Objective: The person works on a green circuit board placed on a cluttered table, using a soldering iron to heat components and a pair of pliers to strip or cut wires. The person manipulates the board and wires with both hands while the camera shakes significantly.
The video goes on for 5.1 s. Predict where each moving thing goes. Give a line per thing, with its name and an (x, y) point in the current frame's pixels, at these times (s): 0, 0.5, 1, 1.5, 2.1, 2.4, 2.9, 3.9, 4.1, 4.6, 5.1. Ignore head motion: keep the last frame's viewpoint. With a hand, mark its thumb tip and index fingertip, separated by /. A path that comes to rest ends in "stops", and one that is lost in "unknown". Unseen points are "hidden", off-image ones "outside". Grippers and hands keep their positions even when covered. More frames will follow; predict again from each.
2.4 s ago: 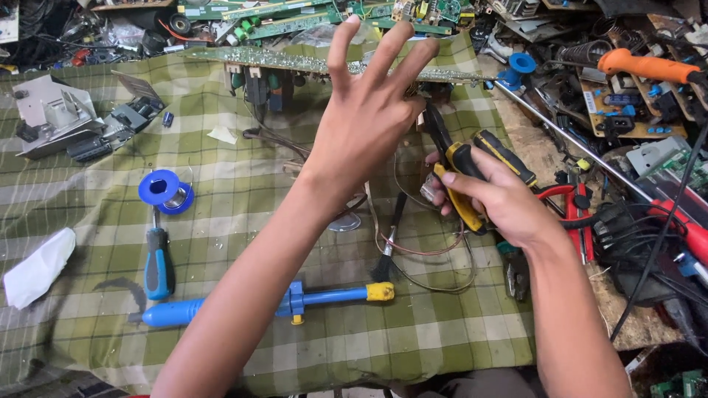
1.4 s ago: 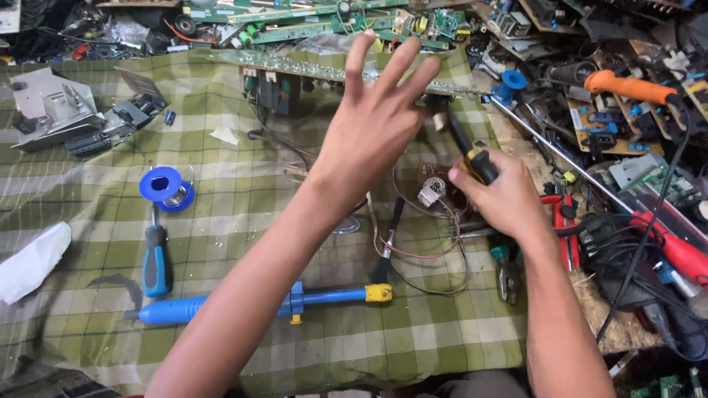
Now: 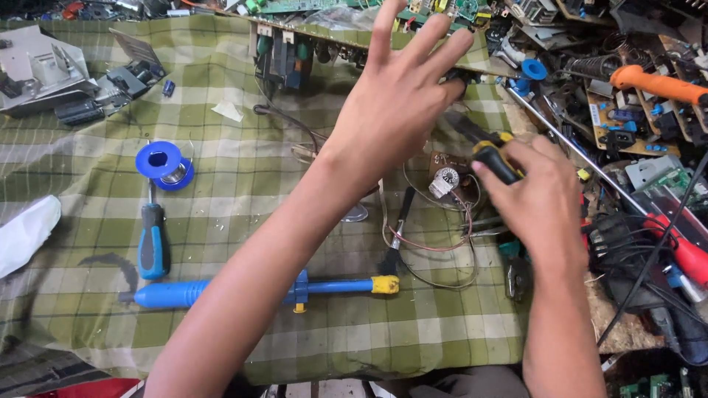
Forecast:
yellow and black pliers: (490, 151) (460, 153) (453, 151) (452, 152) (472, 148) (467, 151) (471, 146) (452, 153) (453, 153) (457, 152) (452, 151)
left hand: (414, 103)/(446, 94) (421, 101)/(442, 95) (428, 99)/(440, 92) (431, 97)/(440, 97) (411, 95)/(432, 101) (414, 96)/(434, 102) (421, 95)/(436, 101) (423, 98)/(434, 100) (418, 101)/(435, 100) (417, 105)/(438, 97) (424, 101)/(440, 102)
right hand: (477, 169)/(502, 161) (450, 171)/(467, 159) (447, 166)/(459, 153) (450, 169)/(475, 139) (461, 169)/(453, 154) (460, 167)/(465, 150) (471, 164)/(484, 155) (446, 172)/(460, 159) (448, 169)/(461, 159) stops

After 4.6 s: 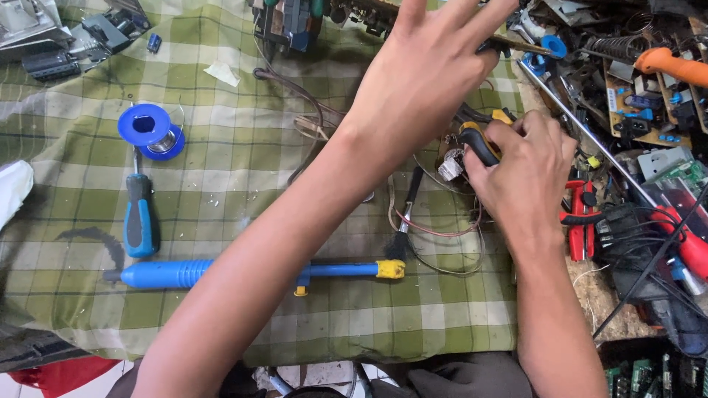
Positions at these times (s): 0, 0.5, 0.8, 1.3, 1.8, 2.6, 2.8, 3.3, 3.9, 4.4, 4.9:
large green circuit board: (371, 14) (374, 16) (376, 18) (372, 18) (371, 24) (371, 24) (372, 14) (343, 15) (358, 8) outside outside
left hand: (440, 77)/(466, 69) (449, 73)/(468, 75) (441, 77)/(466, 73) (448, 69)/(467, 70) (441, 78)/(471, 72) (440, 73)/(469, 65) (446, 61)/(463, 68) (430, 46)/(446, 57) (431, 54)/(452, 62) (441, 47)/(446, 61) (447, 57)/(463, 62)
right hand: (471, 151)/(487, 136) (467, 151)/(482, 138) (470, 149)/(482, 130) (469, 149)/(482, 129) (467, 144)/(495, 119) (477, 142)/(484, 119) (478, 148)/(476, 129) (477, 147)/(497, 115) (472, 147)/(485, 134) (467, 146)/(494, 102) (482, 147)/(516, 116)

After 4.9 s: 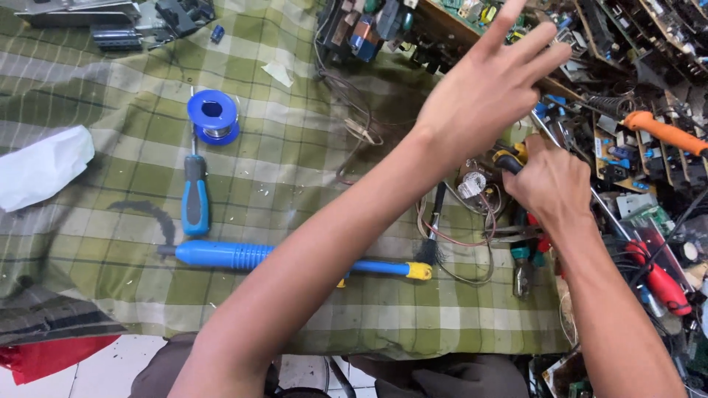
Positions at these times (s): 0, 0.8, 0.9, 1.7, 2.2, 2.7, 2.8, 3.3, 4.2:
left hand: (504, 96)/(516, 102) (503, 98)/(502, 113) (507, 97)/(502, 114) (505, 86)/(506, 106) (502, 82)/(509, 103) (503, 83)/(506, 108) (504, 79)/(506, 107) (503, 82)/(506, 109) (506, 85)/(506, 106)
right hand: (505, 174)/(536, 151) (505, 179)/(512, 156) (499, 173)/(515, 151) (494, 164)/(512, 152) (490, 174)/(514, 157) (491, 172)/(512, 162) (490, 171)/(510, 164) (490, 168)/(508, 161) (493, 171)/(515, 156)

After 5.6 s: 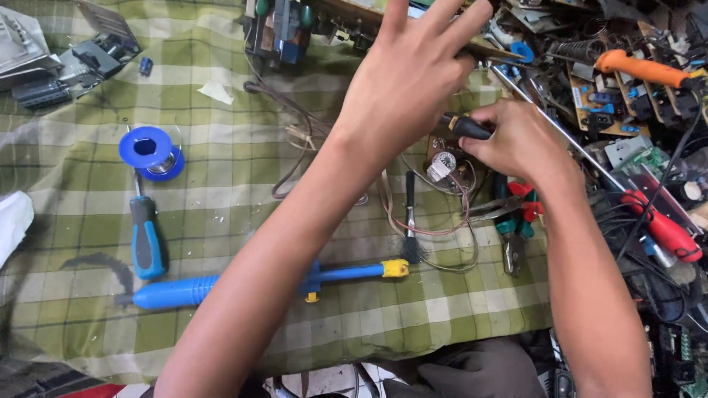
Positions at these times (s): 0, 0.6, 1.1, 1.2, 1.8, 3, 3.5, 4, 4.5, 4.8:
large green circuit board: (371, 24) (367, 26) (370, 25) (370, 25) (368, 27) (351, 20) (372, 16) (378, 34) stops
yellow and black pliers: (467, 126) (474, 124) (480, 121) (477, 121) (475, 126) (458, 159) (479, 149) (498, 142) (481, 145) (466, 138)
left hand: (439, 73)/(447, 75) (438, 73)/(454, 71) (445, 75)/(454, 77) (446, 74)/(454, 77) (444, 75)/(453, 77) (439, 84)/(439, 73) (437, 87)/(464, 46) (455, 81)/(479, 50) (442, 85)/(503, 51) (424, 71)/(495, 49)
right hand: (463, 146)/(463, 132) (460, 145)/(463, 146) (463, 143)/(480, 146) (461, 144)/(473, 123) (461, 147)/(470, 119) (453, 175)/(468, 187) (457, 164)/(486, 167) (457, 164)/(492, 168) (456, 161)/(461, 140) (449, 153)/(463, 124)

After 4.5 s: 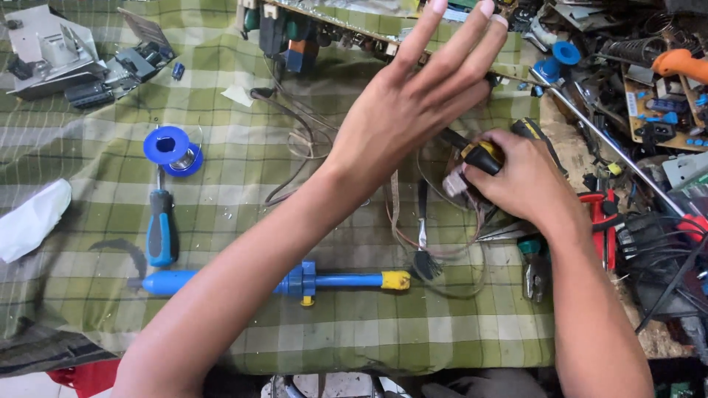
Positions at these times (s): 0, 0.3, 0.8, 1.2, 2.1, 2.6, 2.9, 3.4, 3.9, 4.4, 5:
large green circuit board: (376, 35) (380, 36) (379, 38) (380, 35) (382, 41) (387, 54) (380, 87) (363, 129) stops
yellow and black pliers: (479, 154) (470, 145) (516, 151) (494, 156) (532, 178) stops
small green circuit board with wire: hidden hidden hidden hidden (435, 194) (526, 235) (575, 236) (481, 236) (375, 253) (343, 245) (347, 288)
left hand: (448, 88)/(513, 51) (428, 74)/(504, 49) (433, 74)/(499, 49) (452, 74)/(492, 48) (471, 95)/(482, 84) (439, 138)/(482, 108) (439, 224)/(480, 198) (457, 342)/(425, 210) (382, 301)/(386, 192) (334, 275)/(364, 219) (372, 281)/(373, 268)
right hand: (467, 170)/(477, 148) (464, 161)/(481, 130) (504, 169)/(528, 136) (492, 167)/(489, 133) (439, 189)/(428, 182) (568, 236)/(537, 235) (633, 232)/(597, 226) (525, 260)/(486, 240) (417, 260)/(384, 250) (445, 240)/(422, 224) (381, 273)/(372, 263)

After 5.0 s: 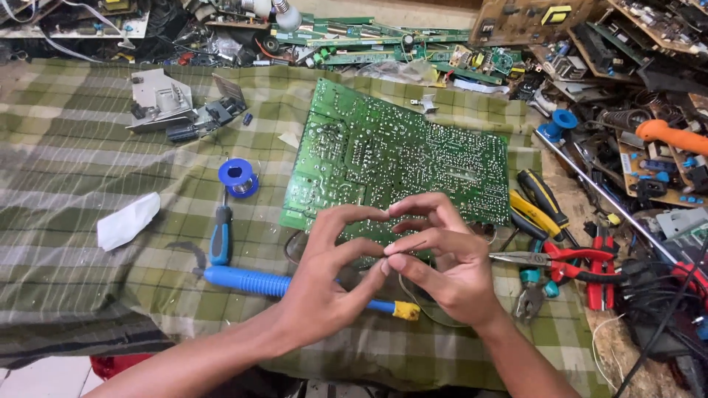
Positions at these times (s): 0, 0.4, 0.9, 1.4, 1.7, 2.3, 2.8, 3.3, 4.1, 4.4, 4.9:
yellow and black pliers: (529, 216) (529, 216) (529, 216) (529, 216) (529, 216) (539, 194) (493, 182) (399, 250) (399, 249) (400, 251) (407, 254)
small green circuit board with wire: (371, 269) (362, 287) (344, 307) (364, 300) (372, 313) (352, 303) (335, 295) (323, 278) (322, 279) (321, 282) (324, 285)
left hand: (388, 264)/(389, 259) (383, 282)/(379, 287) (360, 272)/(360, 280) (374, 275)/(381, 280) (380, 281)/(394, 268) (366, 274)/(377, 268) (359, 240)/(360, 250) (339, 239)/(344, 240) (342, 244)/(354, 246) stops
right hand: (394, 259)/(389, 252) (403, 262)/(399, 260) (399, 261)/(395, 223) (512, 243)/(511, 217) (542, 250)/(545, 232) (545, 207)/(563, 203) (480, 184)/(485, 177) (379, 258)/(404, 262) (379, 257)/(399, 256) (380, 259)/(400, 256) (384, 256)/(412, 264)

